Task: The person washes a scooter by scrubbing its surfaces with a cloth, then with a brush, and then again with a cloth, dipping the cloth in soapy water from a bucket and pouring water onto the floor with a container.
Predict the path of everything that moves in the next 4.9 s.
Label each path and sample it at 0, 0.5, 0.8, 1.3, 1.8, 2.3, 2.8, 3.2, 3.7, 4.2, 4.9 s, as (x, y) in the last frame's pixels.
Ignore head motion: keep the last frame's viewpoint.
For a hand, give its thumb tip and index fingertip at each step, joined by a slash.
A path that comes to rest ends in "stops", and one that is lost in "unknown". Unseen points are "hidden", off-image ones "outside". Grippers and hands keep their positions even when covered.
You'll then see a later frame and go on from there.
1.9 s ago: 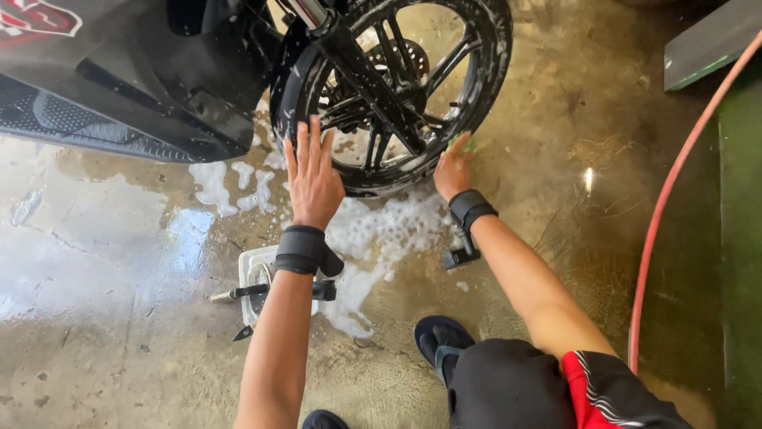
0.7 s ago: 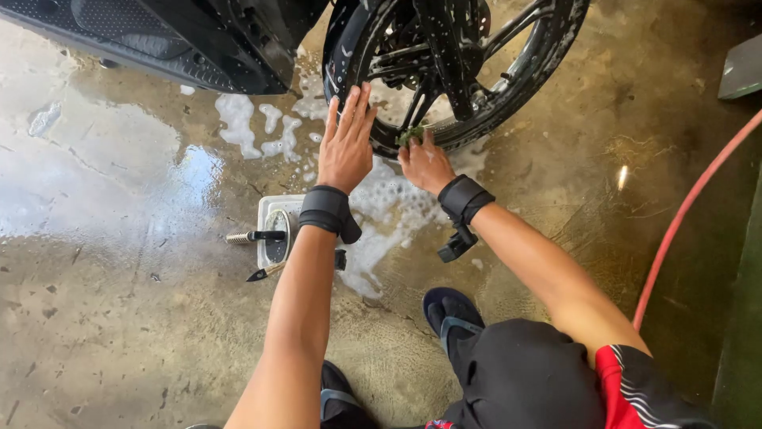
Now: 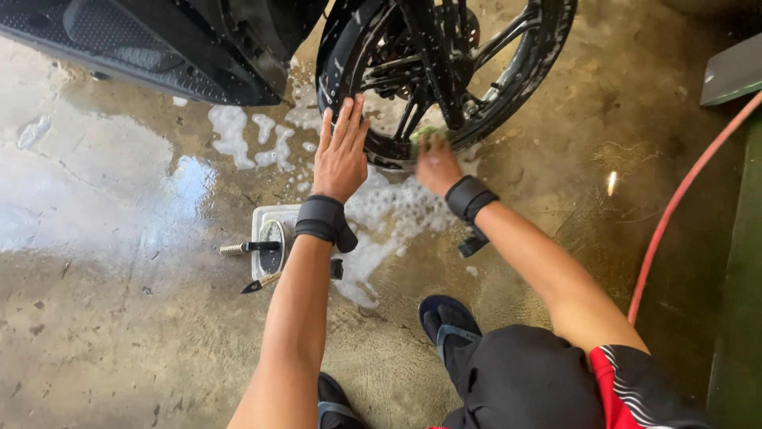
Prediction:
green cloth: (425, 138) (369, 122) (374, 56) (344, 26) (347, 130) (341, 47) (332, 41) (328, 48) (350, 86) (378, 157) (329, 24)
left hand: (358, 145)/(366, 117) (361, 136)/(367, 124) (330, 119)/(332, 90) (317, 127)/(316, 99) (312, 137)/(313, 112) (316, 135)/(318, 114) (317, 133)/(318, 114) (314, 137)/(317, 118) (313, 142)/(315, 125) (317, 151)/(319, 135) (313, 120)/(309, 91)
right hand: (422, 160)/(426, 133) (365, 147)/(369, 115) (372, 85)/(381, 34) (353, 65)/(338, 50) (356, 157)/(352, 156) (356, 70)/(347, 73) (349, 27)/(354, 17) (346, 34)/(347, 23) (328, 123)/(324, 112) (394, 182)/(381, 173) (347, 44)/(338, 33)

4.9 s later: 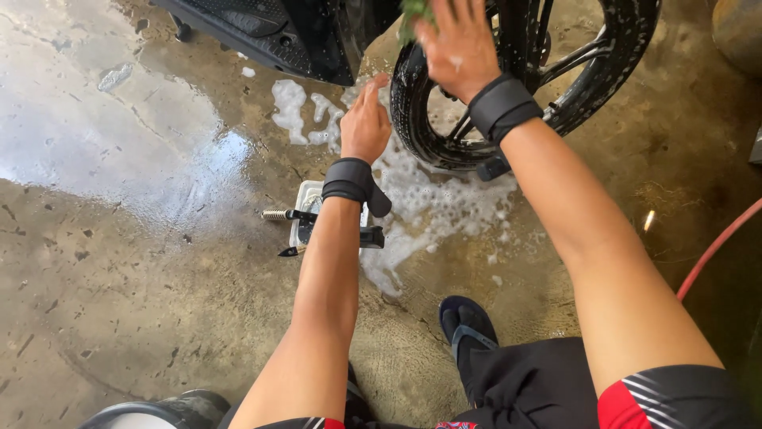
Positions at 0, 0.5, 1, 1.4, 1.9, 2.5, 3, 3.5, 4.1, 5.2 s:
green cloth: (414, 17) (400, 74) (401, 155) (387, 100) (414, 27) (404, 120) (389, 130) (404, 37) (327, 210) (324, 209)
small paintbrush with black-tipped handle: (292, 251) (292, 251) (292, 251) (292, 251) (292, 251) (292, 251) (292, 251) (292, 251) hidden (327, 191)
spiral bristle brush with black handle: (289, 214) (289, 214) (289, 214) (289, 214) (289, 214) (289, 214) (289, 214) (289, 214) (271, 228) (282, 212)
left hand: (376, 104)/(380, 76) (375, 115)/(372, 82) (376, 131)/(384, 109) (374, 119)/(376, 92) (373, 120)/(379, 97) (371, 144)/(373, 143) (376, 147)/(381, 132) (365, 137)/(370, 119) (296, 223)/(298, 222) (318, 162)/(309, 175)
right hand: (426, 38)/(420, 26) (398, 98)/(392, 88) (411, 180)/(412, 170) (401, 112)/(391, 106) (407, 57)/(409, 40) (390, 150)/(378, 133) (400, 146)/(399, 141) (408, 61)/(408, 46) (328, 213)/(320, 198) (322, 199)/(326, 190)

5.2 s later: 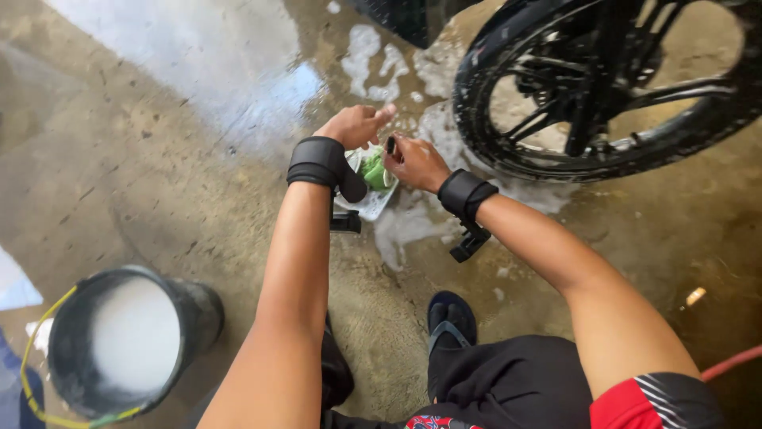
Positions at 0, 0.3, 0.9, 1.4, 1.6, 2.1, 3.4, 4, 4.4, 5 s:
small paintbrush with black-tipped handle: (392, 148) (489, 124) (543, 113) (537, 107) (530, 110) (540, 110) (545, 97) (537, 112) (567, 112) (561, 115)
left hand: (391, 120)/(378, 131) (451, 99)/(433, 62) (508, 102)/(492, 35) (507, 102)/(485, 36) (506, 101)/(484, 38) (506, 100)/(490, 39) stops
right hand: (382, 157)/(389, 150) (480, 135)/(492, 124) (536, 130)/(536, 106) (519, 114)/(527, 105) (517, 115)/(524, 108) (527, 123)/(531, 110) (525, 132)/(528, 120) (529, 134)/(531, 123) (557, 125)/(558, 118) (549, 130)/(552, 122)

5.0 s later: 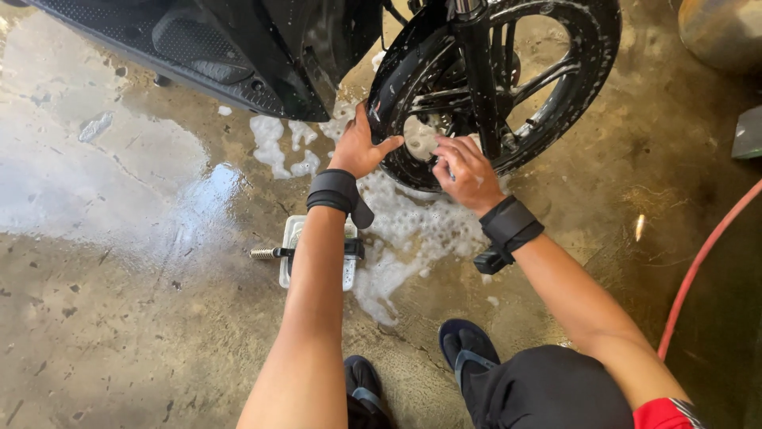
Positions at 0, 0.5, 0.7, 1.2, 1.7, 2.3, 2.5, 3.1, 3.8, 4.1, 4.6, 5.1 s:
small paintbrush with black-tipped handle: (444, 148) (441, 140) (448, 125) (434, 89) (437, 99) (432, 102) (441, 84) (429, 87) (439, 79) (427, 89) (432, 80) (436, 79)
right hand: (443, 157)/(442, 150) (438, 152)/(436, 143) (441, 133)/(451, 125) (424, 89)/(428, 88) (438, 124)/(418, 94) (417, 102)/(430, 88) (423, 83)/(433, 81) (428, 82)/(430, 73) (424, 81)/(437, 71) (429, 89)/(428, 74) (426, 86)/(436, 71) (423, 84)/(433, 74)

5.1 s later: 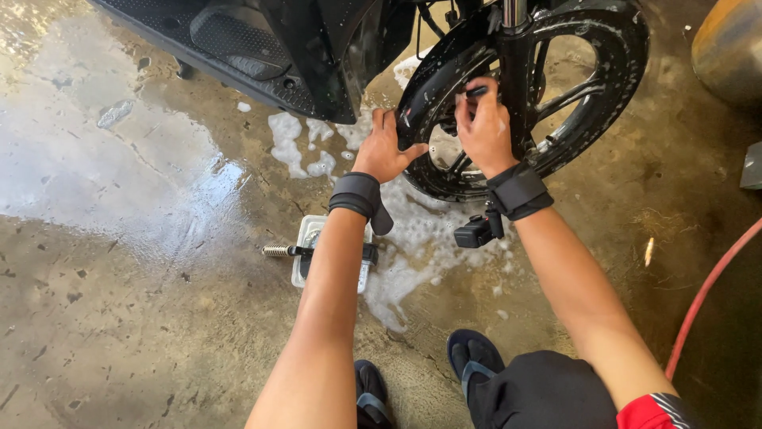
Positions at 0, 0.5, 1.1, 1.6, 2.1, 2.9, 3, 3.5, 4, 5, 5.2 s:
small paintbrush with black-tipped handle: (473, 93) (472, 93) (467, 98) (474, 101) (471, 108) (458, 140) (456, 151) (466, 158) (465, 162) (454, 168) (463, 171)
right hand: (459, 97)/(471, 88) (457, 98)/(470, 87) (460, 98)/(471, 88) (459, 106)/(472, 96) (458, 115)/(464, 109) (448, 154)/(454, 155) (450, 172)/(454, 172) (467, 171)/(462, 168) (462, 173)/(459, 170) (450, 186)/(444, 182) (457, 174)/(454, 175)

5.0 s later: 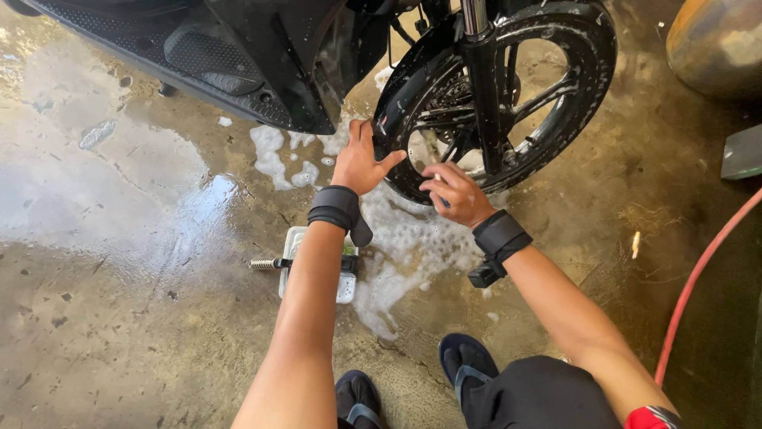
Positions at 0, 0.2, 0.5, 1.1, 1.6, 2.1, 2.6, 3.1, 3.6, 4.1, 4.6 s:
small paintbrush with black-tipped handle: (436, 168) (444, 171) (454, 162) (445, 167) (450, 162) (433, 171) (442, 172) (456, 161) (447, 170) (461, 149) (457, 162)
left hand: (402, 153)/(371, 121) (403, 153)/(369, 120) (403, 153)/(369, 120) (403, 154)/(372, 119) (404, 154)/(372, 120) (403, 155)/(372, 122) (404, 155)/(375, 121) (406, 150)/(379, 117) (410, 145)/(383, 111) stops
right hand: (433, 186)/(426, 183) (439, 175)/(436, 175) (446, 169)/(443, 173) (444, 165)/(444, 170) (443, 177)/(443, 178) (432, 187)/(432, 193) (442, 174)/(438, 178) (445, 174)/(445, 176) (439, 181)/(436, 178) (449, 161)/(448, 150) (449, 167)/(446, 160)

